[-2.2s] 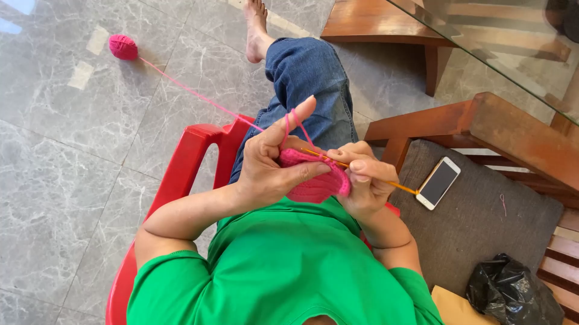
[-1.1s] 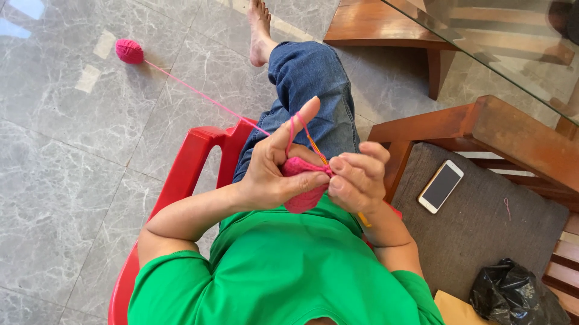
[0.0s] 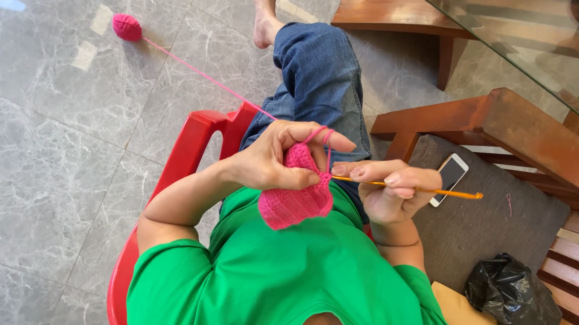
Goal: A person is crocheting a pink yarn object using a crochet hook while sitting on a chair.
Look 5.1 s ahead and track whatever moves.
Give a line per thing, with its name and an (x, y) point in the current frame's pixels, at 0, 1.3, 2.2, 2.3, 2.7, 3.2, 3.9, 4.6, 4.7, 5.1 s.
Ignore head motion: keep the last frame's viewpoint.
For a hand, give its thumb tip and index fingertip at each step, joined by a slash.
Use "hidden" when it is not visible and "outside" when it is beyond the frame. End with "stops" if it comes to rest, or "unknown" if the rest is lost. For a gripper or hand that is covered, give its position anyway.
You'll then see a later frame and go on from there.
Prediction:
orange crochet hook: (404, 187) (383, 148) (365, 194) (370, 194) (399, 151) (405, 156) (349, 173) (394, 199) (405, 178) (400, 159)
pink crocheted piece: (295, 191) (348, 191) (335, 165) (336, 170) (331, 166) (323, 164) (323, 163) (317, 173) (318, 183) (324, 181)
left hand: (324, 182)/(352, 146) (298, 167)/(296, 160) (336, 160)/(309, 73) (335, 164)/(328, 86) (333, 167)/(337, 102) (332, 159)/(340, 105) (333, 151)/(317, 84) (326, 157)/(335, 109) (325, 163)/(337, 109) (331, 174)/(338, 117)
right hand: (411, 197)/(394, 182) (392, 146)/(378, 150) (355, 192)/(365, 182) (367, 204)/(373, 191) (412, 154)/(394, 152) (414, 158)/(399, 156) (338, 178)/(346, 167) (397, 209)/(386, 188) (413, 185)/(398, 174) (413, 162)/(396, 156)

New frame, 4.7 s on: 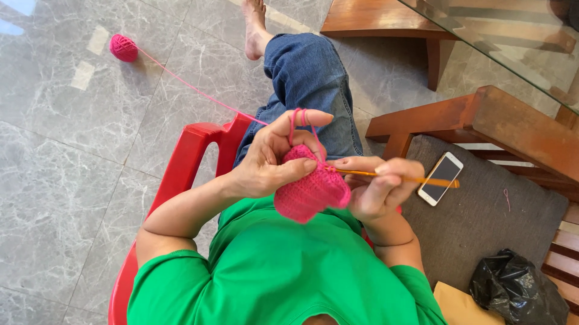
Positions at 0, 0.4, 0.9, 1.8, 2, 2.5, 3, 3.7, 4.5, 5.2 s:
orange crochet hook: (393, 177) (388, 159) (383, 157) (357, 140) (357, 145) (386, 144) (375, 182) (373, 183) (351, 165) (371, 149)
pink crocheted piece: (309, 187) (314, 184) (313, 188) (318, 180) (311, 188) (325, 171) (318, 169) (317, 176) (321, 177) (331, 175)
left hand: (315, 166)/(323, 114) (321, 177)/(324, 122) (319, 172)/(323, 133) (301, 144)/(284, 157) (304, 128)/(323, 135) (324, 174)/(324, 117) (319, 162)/(311, 124) (314, 166)/(312, 138) (326, 168)/(311, 100) (288, 136)/(280, 73)
right hand: (401, 184)/(387, 174) (400, 161)/(384, 156) (397, 160)/(381, 155) (360, 132)/(350, 143) (361, 139)/(350, 152) (393, 143)/(374, 145) (365, 184)/(359, 176) (369, 189)/(360, 177) (343, 169)/(340, 164) (368, 148)/(359, 150)

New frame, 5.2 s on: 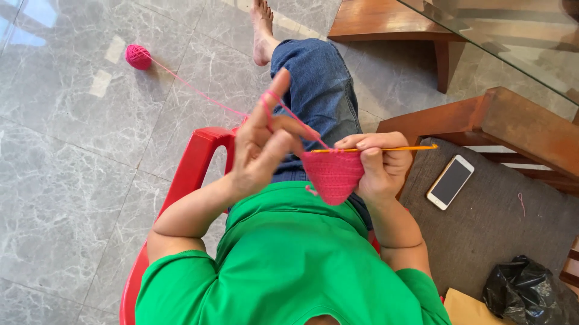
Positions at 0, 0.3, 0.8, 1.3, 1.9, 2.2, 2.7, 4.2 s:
orange crochet hook: (375, 149) (366, 160) (380, 155) (352, 179) (344, 182) (386, 183) (389, 158) (393, 184)
pink crocheted piece: (334, 174) (332, 182) (343, 185) (315, 171) (307, 176) (313, 174) (308, 185) (296, 193)
left hand: (290, 136)/(283, 74) (275, 104)/(262, 58) (291, 136)/(255, 149) (326, 165)/(308, 91) (322, 175)/(306, 92) (321, 171)/(311, 93) (324, 176)/(339, 131) (316, 180)/(342, 152)
right hand: (371, 148)/(363, 150) (362, 161)/(353, 160) (378, 157)/(369, 155) (342, 174)/(341, 174) (336, 185)/(336, 181) (378, 186)/(372, 171) (388, 161)/(377, 159) (388, 189)/(376, 180)

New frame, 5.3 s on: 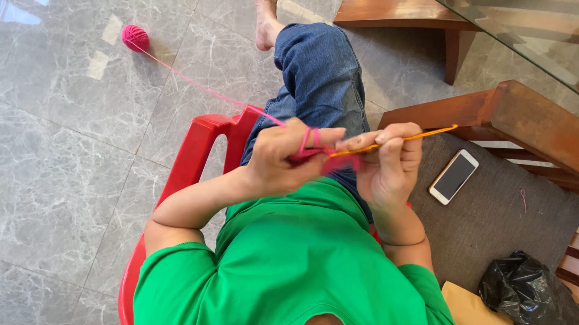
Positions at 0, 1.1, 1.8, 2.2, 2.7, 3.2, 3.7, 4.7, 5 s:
orange crochet hook: (394, 141) (392, 142) (375, 181) (383, 185) (398, 147) (393, 156) (379, 140) (402, 159) (394, 184)
pink crocheted piece: (326, 162) (355, 184) (341, 159) (336, 169) (338, 167) (336, 172) (330, 171) (322, 165) (322, 163)
left hand: (326, 155)/(338, 133) (301, 154)/(271, 49) (339, 162)/(299, 68) (331, 159)/(339, 92) (330, 165)/(326, 91) (334, 171)/(327, 96) (339, 173)/(340, 119) (331, 165)/(340, 123) (333, 157)/(339, 121)
right hand: (398, 142)/(385, 143) (388, 141)/(376, 146) (367, 172)/(363, 166) (376, 189)/(374, 178) (403, 147)/(389, 143) (392, 159)/(382, 152) (393, 139)/(378, 138) (398, 163)/(389, 156) (367, 178)/(369, 169)

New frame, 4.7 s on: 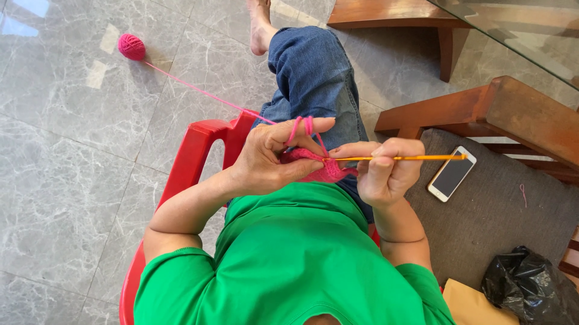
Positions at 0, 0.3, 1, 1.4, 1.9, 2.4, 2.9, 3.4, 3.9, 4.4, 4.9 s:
orange crochet hook: (394, 158) (387, 183) (358, 185) (339, 175) (363, 198) (384, 147) (363, 137) (352, 158) (363, 158) (356, 173) (334, 176)
pink crocheted piece: (316, 167) (315, 165) (317, 148) (310, 148) (309, 159) (315, 181) (333, 183) (329, 205) (320, 177) (316, 180) (306, 169)
left hand: (325, 166)/(331, 125) (326, 159)/(330, 122) (322, 138)/(318, 114) (321, 140)/(310, 96) (318, 154)/(315, 111) (321, 162)/(320, 141) (327, 158)/(324, 105) (299, 127)/(295, 126) (324, 177)/(324, 124) (326, 170)/(320, 110) (326, 163)/(312, 112)
right hand: (390, 162)/(381, 156) (360, 178)/(362, 169) (337, 179)/(344, 167) (324, 173)/(331, 166) (344, 195)/(348, 179) (395, 149)/(382, 147) (366, 133)/(356, 137) (347, 158)/(340, 161) (359, 158)/(351, 158) (346, 178)/(341, 166) (324, 169)/(325, 177)

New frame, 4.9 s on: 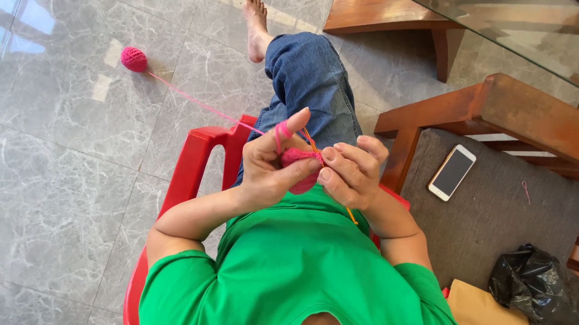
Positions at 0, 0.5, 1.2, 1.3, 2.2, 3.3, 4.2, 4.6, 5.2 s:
orange crochet hook: (330, 176) (384, 175) (376, 147) (368, 158) (353, 175) (385, 166) (368, 141) (374, 174) (381, 146)
pink crocheted piece: (302, 170) (305, 172) (311, 185) (314, 185) (310, 189) (286, 190) (328, 177) (328, 168) (327, 181)
left hand: (321, 163)/(305, 113) (318, 168)/(316, 132) (318, 173)/(320, 158) (320, 174)/(318, 156) (326, 170)/(300, 104) (308, 185)/(334, 142) (319, 173)/(317, 108) (317, 169)/(314, 114) (321, 173)/(323, 137)
right hand: (320, 169)/(321, 177) (374, 178)/(362, 169) (377, 150)/(365, 149) (366, 159)/(359, 157) (340, 180)/(337, 169) (383, 174)/(368, 168) (371, 139)/(359, 143) (365, 173)/(360, 164) (391, 146)/(376, 146)

